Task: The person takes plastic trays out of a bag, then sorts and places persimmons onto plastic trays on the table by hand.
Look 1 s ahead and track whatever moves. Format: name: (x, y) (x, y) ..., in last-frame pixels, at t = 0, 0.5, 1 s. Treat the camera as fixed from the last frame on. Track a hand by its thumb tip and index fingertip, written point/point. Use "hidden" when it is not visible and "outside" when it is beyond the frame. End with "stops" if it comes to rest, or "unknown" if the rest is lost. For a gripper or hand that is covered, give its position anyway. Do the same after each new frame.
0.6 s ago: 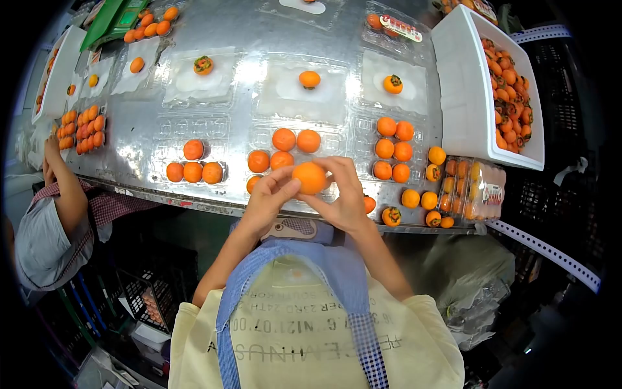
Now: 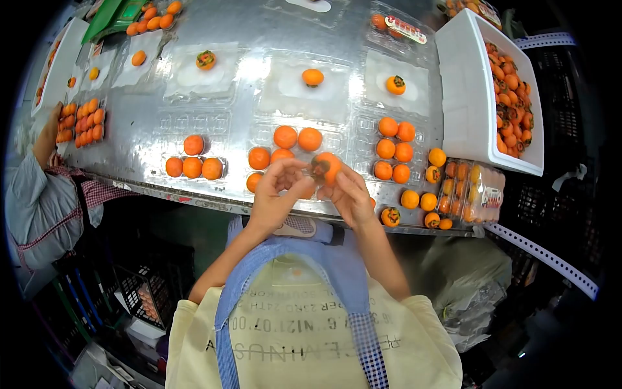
left hand: (306, 180)/(306, 168) (306, 174)/(308, 167) (321, 192)/(315, 166)
right hand: (341, 173)/(320, 157) (345, 173)/(319, 162) (322, 201)/(335, 159)

